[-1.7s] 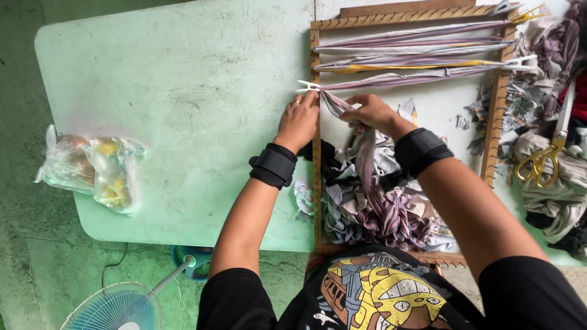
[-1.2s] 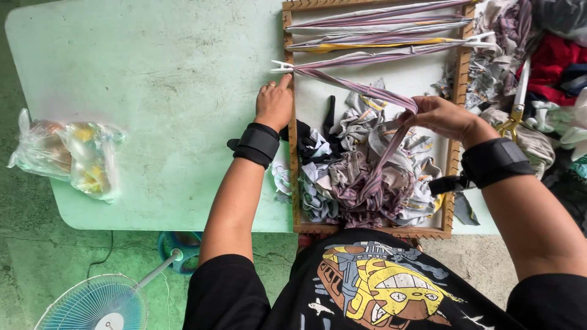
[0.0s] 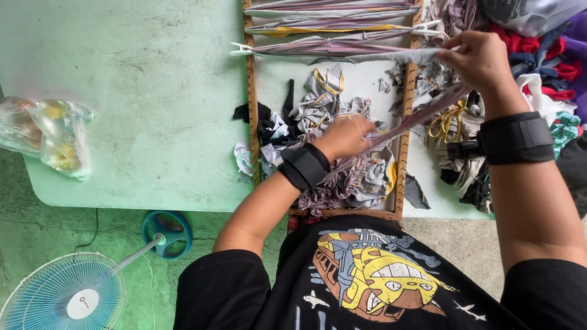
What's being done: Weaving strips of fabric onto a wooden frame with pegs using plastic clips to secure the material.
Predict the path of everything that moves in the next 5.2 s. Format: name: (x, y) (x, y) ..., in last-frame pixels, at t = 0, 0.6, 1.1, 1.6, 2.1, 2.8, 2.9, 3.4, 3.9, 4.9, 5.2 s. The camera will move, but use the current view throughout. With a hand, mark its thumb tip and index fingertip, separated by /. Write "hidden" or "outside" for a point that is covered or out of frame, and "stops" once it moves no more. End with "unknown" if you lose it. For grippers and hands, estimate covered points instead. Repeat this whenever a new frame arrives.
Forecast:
mauve and grey fabric strips: (445, 59) (431, 90) (434, 56) (438, 66) (411, 67) (420, 43) (418, 46) (426, 54) (419, 53) (418, 57) (415, 52)
left hand: (370, 144)/(372, 133) (293, 88)/(288, 87) (282, 95)/(269, 78) (367, 41)/(371, 35) (384, 59)/(383, 57) (396, 59)/(395, 51) (383, 60)/(384, 60) (423, 43)/(422, 41) (422, 42)/(421, 36) (404, 45)/(399, 42) (406, 42)/(403, 42)
right hand: (441, 53)/(443, 47) (422, 92)/(425, 84) (437, 54)/(437, 47) (440, 66)/(443, 64) (422, 75)/(426, 50) (427, 39)/(430, 42) (428, 40)/(430, 44) (432, 40)/(433, 32) (409, 59)/(414, 47) (446, 70)/(450, 65) (420, 43)/(424, 18)

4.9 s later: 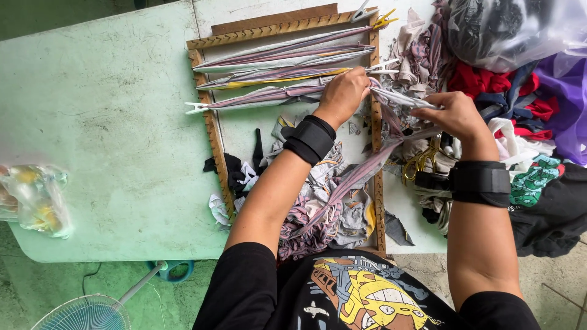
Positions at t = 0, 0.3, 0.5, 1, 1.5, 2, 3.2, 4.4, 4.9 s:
mauve and grey fabric strips: (387, 101) (382, 99) (381, 90) (381, 89) (387, 87) (386, 91) (370, 113) (367, 125) (364, 126)
white plastic clip: (382, 68) (382, 68) (382, 68) (382, 68) (382, 68) (382, 68) (382, 68) (386, 83) (383, 80)
left hand: (371, 91)/(366, 88) (373, 89)/(370, 88) (371, 88)/(370, 89) (370, 97)/(364, 92) (376, 92)/(375, 81) (377, 90)/(379, 88) (378, 98)/(382, 86) (365, 79)/(370, 71) (346, 101)/(345, 102)
right hand: (417, 112)/(422, 106) (386, 92)/(387, 68) (374, 92)/(385, 68) (383, 98)/(388, 90) (388, 88)/(396, 88) (388, 92)/(401, 92) (364, 120)/(369, 116) (402, 88)/(394, 79) (378, 142)/(388, 138)

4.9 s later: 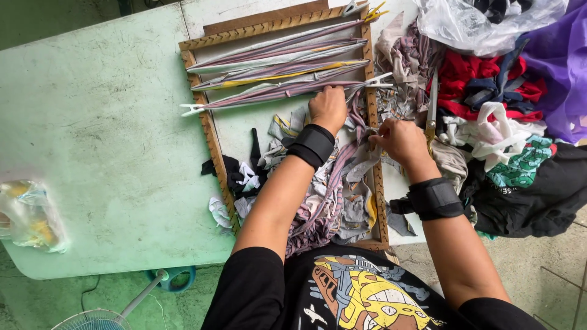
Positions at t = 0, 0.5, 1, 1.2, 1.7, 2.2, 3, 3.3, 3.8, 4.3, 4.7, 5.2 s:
mauve and grey fabric strips: (358, 124) (347, 125) (330, 135) (321, 142) (287, 155) (262, 151) (257, 153) (243, 161) (215, 130) (206, 136) (197, 132) (207, 140)
left hand: (338, 99)/(337, 101) (345, 112)/(339, 90) (315, 137)/(312, 110) (303, 147)/(306, 137) (279, 130)/(274, 115) (263, 155)/(267, 155) (260, 150)/(256, 155) (253, 165)/(253, 163) (212, 109)/(208, 111) (212, 123)/(208, 134) (196, 130)/(196, 141) (209, 141)/(203, 139)
right hand: (372, 138)/(382, 134) (355, 142)/(366, 130) (322, 152)/(340, 143) (325, 145)/(322, 135) (285, 181)/(281, 160) (277, 185)/(278, 171) (260, 178)/(254, 165) (234, 198)/(232, 187) (355, 191)/(360, 179) (308, 167)/(306, 153) (279, 123)/(269, 97) (303, 144)/(307, 138)

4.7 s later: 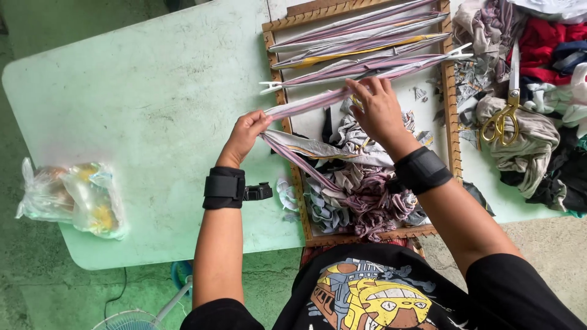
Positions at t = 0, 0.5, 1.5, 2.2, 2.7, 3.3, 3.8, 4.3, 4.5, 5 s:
mauve and grey fabric strips: (271, 117) (272, 128) (260, 133) (307, 122) (280, 108) (275, 114) (273, 115) (278, 124) (282, 122) (292, 121)
left hand: (269, 116)/(266, 128) (273, 130)/(266, 129) (257, 133)/(251, 139) (316, 131)/(309, 92) (275, 109)/(272, 109) (269, 114)/(269, 107) (268, 116)/(272, 112) (269, 126)/(278, 120) (283, 129)/(281, 125) (295, 129)/(299, 120)
right hand: (352, 109)/(346, 83) (369, 133)/(373, 127) (323, 118)/(322, 110) (321, 120)/(317, 115) (317, 112)/(320, 107) (293, 113)/(293, 106) (290, 111)/(288, 104) (286, 114)/(284, 112) (282, 113)/(283, 111) (294, 112)/(291, 100)

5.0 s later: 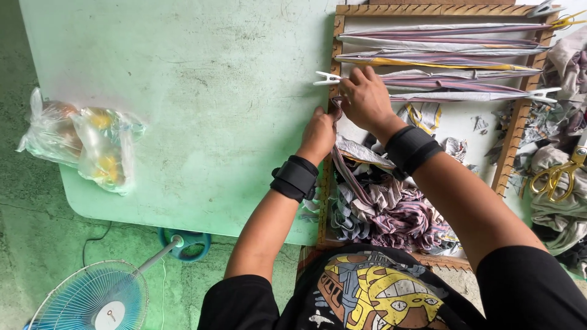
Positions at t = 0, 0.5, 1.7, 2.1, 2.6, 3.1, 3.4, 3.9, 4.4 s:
mauve and grey fabric strips: (336, 112) (339, 113) (343, 121) (346, 126) (383, 145) (462, 172) (537, 158) (553, 165) (504, 183)
white plastic clip: (327, 79) (327, 79) (333, 97) (339, 97) stops
left hand: (335, 121)/(341, 112) (337, 126)/(339, 124) (320, 94)/(326, 92) (324, 97)/(332, 89) (343, 150)/(354, 133) (377, 169)/(391, 150) (411, 199)/(423, 171) (586, 221)/outside (512, 229)/(522, 226)
right hand: (343, 102)/(343, 89) (339, 109)/(346, 110) (349, 113)/(348, 108) (354, 119)/(350, 105) (381, 153)/(373, 147) (463, 190)/(450, 182) (533, 175)/(527, 154) (529, 145)/(521, 134) (503, 176)/(492, 168)

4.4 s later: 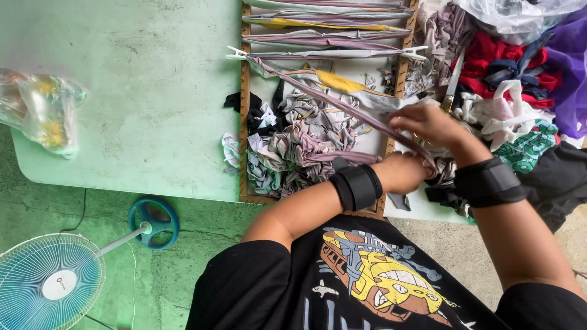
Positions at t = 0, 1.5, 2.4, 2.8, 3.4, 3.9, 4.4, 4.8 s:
mauve and grey fabric strips: (404, 133) (448, 88) (401, 92) (399, 91) (400, 94) (399, 89) (405, 72) (405, 77)
left hand: (415, 178)/(426, 175) (375, 91)/(372, 92) (391, 85)/(393, 84) (377, 95)/(381, 84) (383, 89)/(385, 88) (382, 88)/(386, 89) (382, 75)/(385, 76) (387, 70)/(387, 73)
right hand: (396, 123)/(390, 118) (465, 86)/(460, 93) (390, 102)/(394, 95) (422, 97)/(423, 95) (415, 104)/(417, 101) (404, 102)/(404, 103) (412, 71)/(415, 80) (413, 73)/(417, 82)

